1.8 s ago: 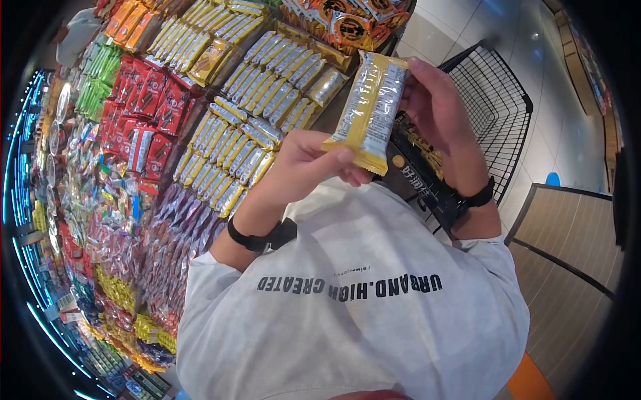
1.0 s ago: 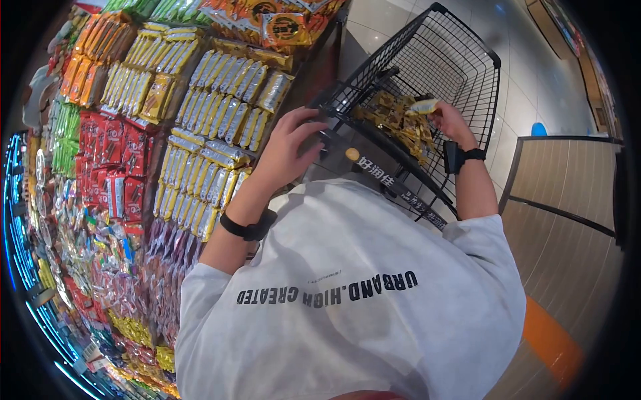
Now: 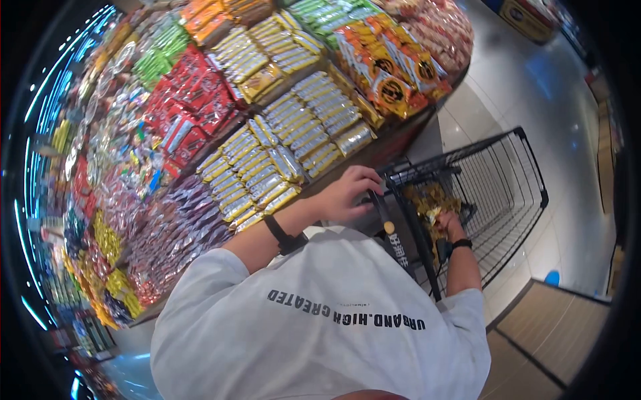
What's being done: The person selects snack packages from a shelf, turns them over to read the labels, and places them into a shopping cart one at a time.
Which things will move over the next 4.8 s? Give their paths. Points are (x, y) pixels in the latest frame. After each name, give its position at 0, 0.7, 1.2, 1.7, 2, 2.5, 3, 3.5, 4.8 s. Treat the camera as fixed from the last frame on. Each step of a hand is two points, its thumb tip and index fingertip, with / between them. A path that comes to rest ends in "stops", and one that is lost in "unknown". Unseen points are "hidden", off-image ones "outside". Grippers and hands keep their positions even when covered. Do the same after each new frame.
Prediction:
yellow and silver snack package: (355, 139) (355, 139) (355, 139) (358, 136) (356, 137) (348, 133) (320, 131) (320, 144) (352, 121)
left hand: (368, 208)/(379, 195) (364, 204)/(377, 187) (356, 155)/(348, 138) (353, 152)/(349, 136) (349, 151)/(348, 138) (345, 151)/(336, 136) (322, 157)/(299, 135) (319, 175)/(288, 153) (314, 151)/(297, 124)
right hand: (433, 219)/(433, 219) (432, 206)/(431, 211) (450, 196)/(444, 196) (439, 206)/(433, 204) (424, 209)/(418, 207) (415, 205)/(409, 201) (362, 168)/(358, 156) (345, 138)/(347, 121) (358, 121)/(354, 115)

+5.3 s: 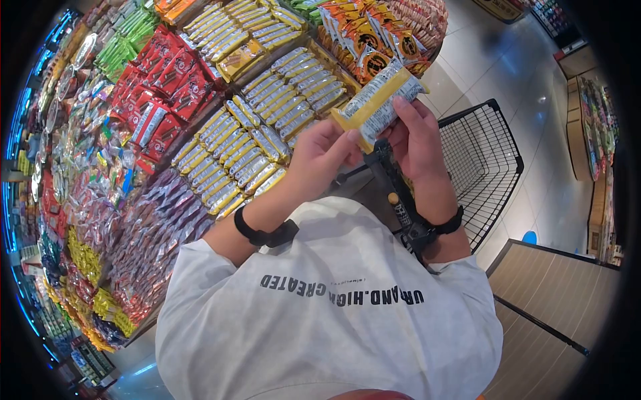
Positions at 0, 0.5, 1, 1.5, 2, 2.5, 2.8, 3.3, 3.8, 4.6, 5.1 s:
yellow and silver snack package: (380, 104) (382, 110) (391, 117) (400, 116) (400, 112) (461, 136) (447, 186) (427, 205) hidden hidden hidden
left hand: (353, 132)/(355, 141) (352, 138)/(351, 144) (361, 147)/(360, 151) (369, 146)/(367, 151) (372, 141)/(370, 145) (381, 186)/(391, 172) (384, 186)/(391, 175) (387, 186)/(394, 175) (360, 160)/(364, 153) (292, 133)/(288, 123) (295, 132)/(289, 122)
right hand: (400, 99)/(386, 95) (402, 105)/(389, 101) (411, 113)/(398, 105) (419, 111)/(405, 103) (419, 108)/(405, 100) (465, 135)/(461, 134) (445, 185)/(446, 189) (421, 205)/(421, 207) (428, 183)/(426, 185) (435, 162)/(430, 164) (433, 161)/(428, 163)

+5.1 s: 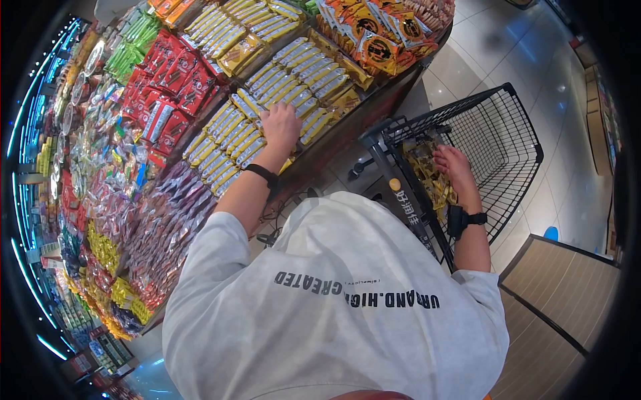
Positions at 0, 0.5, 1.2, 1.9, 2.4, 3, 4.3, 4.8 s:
yellow and silver snack package: hidden hidden hidden (301, 115) (314, 107) (354, 132) (326, 109) (325, 107)
left hand: (298, 121)/(292, 111) (297, 118)/(292, 114) (296, 119)/(295, 117) (297, 117)/(296, 114) (304, 114)/(298, 115) (332, 137)/(326, 125) (313, 108)/(324, 97) (311, 108)/(320, 96)
right hand: (442, 146)/(438, 149) (441, 146)/(436, 148) (439, 147)/(435, 148) (437, 142)/(432, 144) (426, 130)/(419, 129) (392, 124)/(384, 114) (356, 146)/(361, 120) (361, 137)/(358, 139)

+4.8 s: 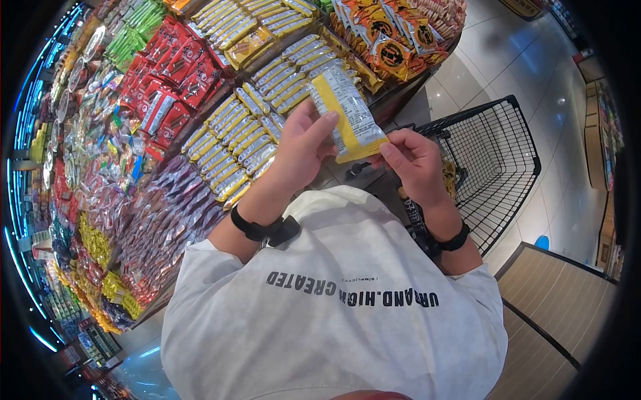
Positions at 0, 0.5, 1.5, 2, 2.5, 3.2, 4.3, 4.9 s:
yellow and silver snack package: (347, 113) (347, 117) (348, 131) (390, 157) (465, 135) hidden hidden hidden
yellow and silver snack package: hidden hidden hidden hidden hidden hidden (311, 117) (348, 153)
left hand: (333, 113)/(340, 100) (334, 118)/(340, 102) (334, 129)/(341, 112) (379, 180)/(380, 157) (338, 135)/(335, 129) (303, 122)/(295, 109) (298, 115)/(295, 114) (321, 139)/(324, 137)
right hand: (382, 147)/(377, 149) (386, 152)/(380, 157) (392, 154)/(389, 159) (403, 160)/(402, 138) (475, 139)/(478, 131) (444, 185)/(444, 186) (441, 183)/(439, 188) (440, 138)/(431, 133)

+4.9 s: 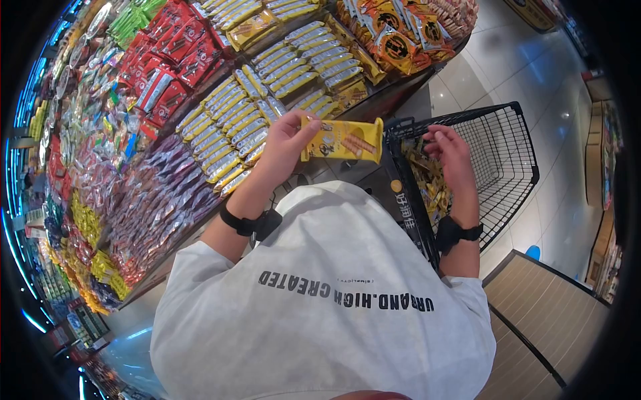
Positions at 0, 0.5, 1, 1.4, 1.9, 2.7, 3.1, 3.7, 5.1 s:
yellow and silver snack package: (343, 140) (354, 159) (355, 158) (355, 156) (355, 155) (352, 165) (345, 139) (317, 106) (315, 107)
left hand: (316, 123)/(318, 123) (325, 135)/(328, 134) (333, 142)/(335, 143) (332, 140)/(334, 141) (331, 138)/(333, 140) (344, 165)/(346, 154) (330, 148)/(337, 129) (315, 120)/(308, 104) (308, 97)/(300, 84)
right hand: (439, 134)/(431, 128) (386, 159)/(377, 156) (384, 157)/(379, 145) (383, 155)/(377, 142) (385, 155)/(378, 141) (377, 152)/(369, 142) (372, 159)/(374, 132) (369, 159)/(377, 129) (371, 156)/(375, 134)

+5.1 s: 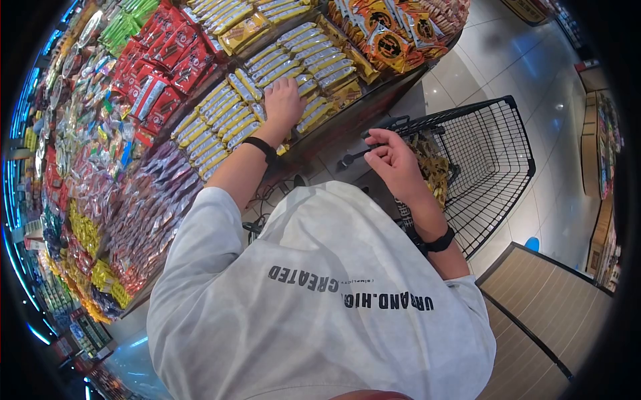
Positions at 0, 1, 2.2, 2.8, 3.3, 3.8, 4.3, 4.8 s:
black wire shopping cart: (461, 167) (461, 167) (472, 173) (483, 168) (487, 166) (499, 158) (488, 135) (467, 105)
left hand: (302, 99)/(294, 86) (330, 106)/(323, 94) (391, 187)/(395, 166) (420, 165)/(423, 143) (421, 174)/(425, 154) (438, 168)/(442, 150) (443, 156)/(443, 136) (436, 134)/(437, 117)
right hand: (367, 157)/(371, 134) (383, 183)/(385, 161) (402, 221)/(411, 216) (431, 193)/(439, 191) (430, 202)/(438, 199) (450, 195)/(457, 192) (453, 178)/(461, 176) (454, 164)/(460, 166)

